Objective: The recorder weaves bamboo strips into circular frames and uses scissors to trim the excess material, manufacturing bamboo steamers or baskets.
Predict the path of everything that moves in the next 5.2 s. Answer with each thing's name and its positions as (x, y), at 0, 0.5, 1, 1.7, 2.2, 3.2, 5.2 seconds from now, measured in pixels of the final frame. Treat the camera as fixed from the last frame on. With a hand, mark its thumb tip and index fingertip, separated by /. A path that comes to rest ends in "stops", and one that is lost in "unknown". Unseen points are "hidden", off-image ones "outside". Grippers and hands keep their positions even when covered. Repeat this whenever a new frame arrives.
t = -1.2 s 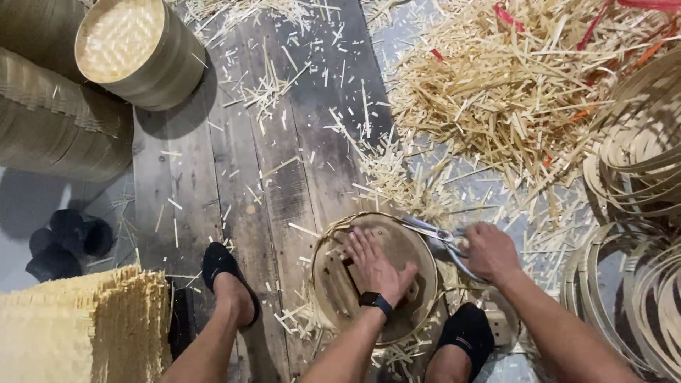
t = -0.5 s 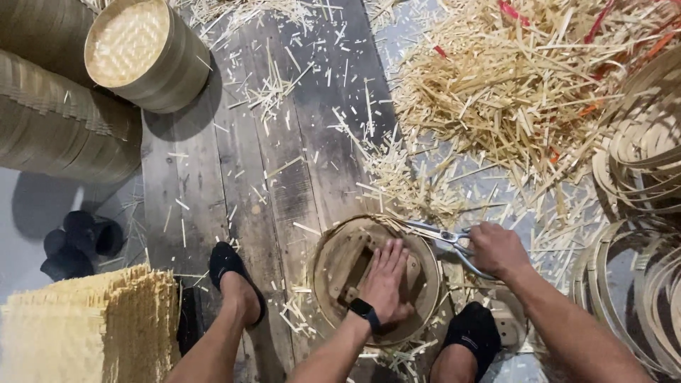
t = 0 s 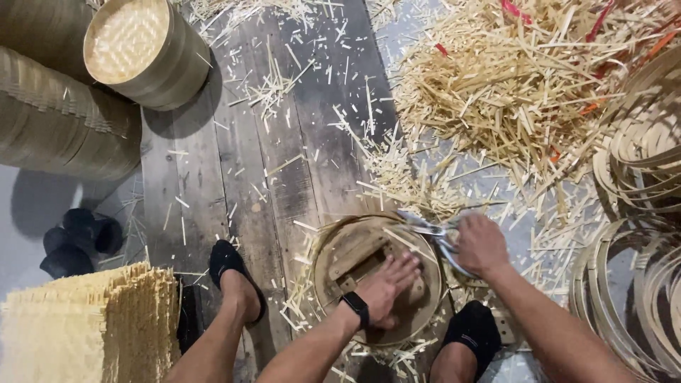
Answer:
metal scissors: (438, 232) (436, 234) (425, 235) (437, 236) (479, 216) (510, 227) (510, 227)
round woven bamboo tray: (378, 281) (372, 278) (374, 280) (373, 280) (374, 282) (379, 284) (302, 102)
left hand: (393, 323)/(418, 267) (422, 282)/(379, 256) (405, 313)/(388, 269) (376, 316)/(390, 292) (375, 316)/(389, 302) (329, 245)/(324, 257) (312, 181)/(311, 178)
right hand: (449, 243)/(464, 230) (442, 249)/(458, 229) (439, 243)/(450, 225) (446, 246)/(459, 230) (489, 232)/(490, 219) (436, 305)/(439, 305) unknown

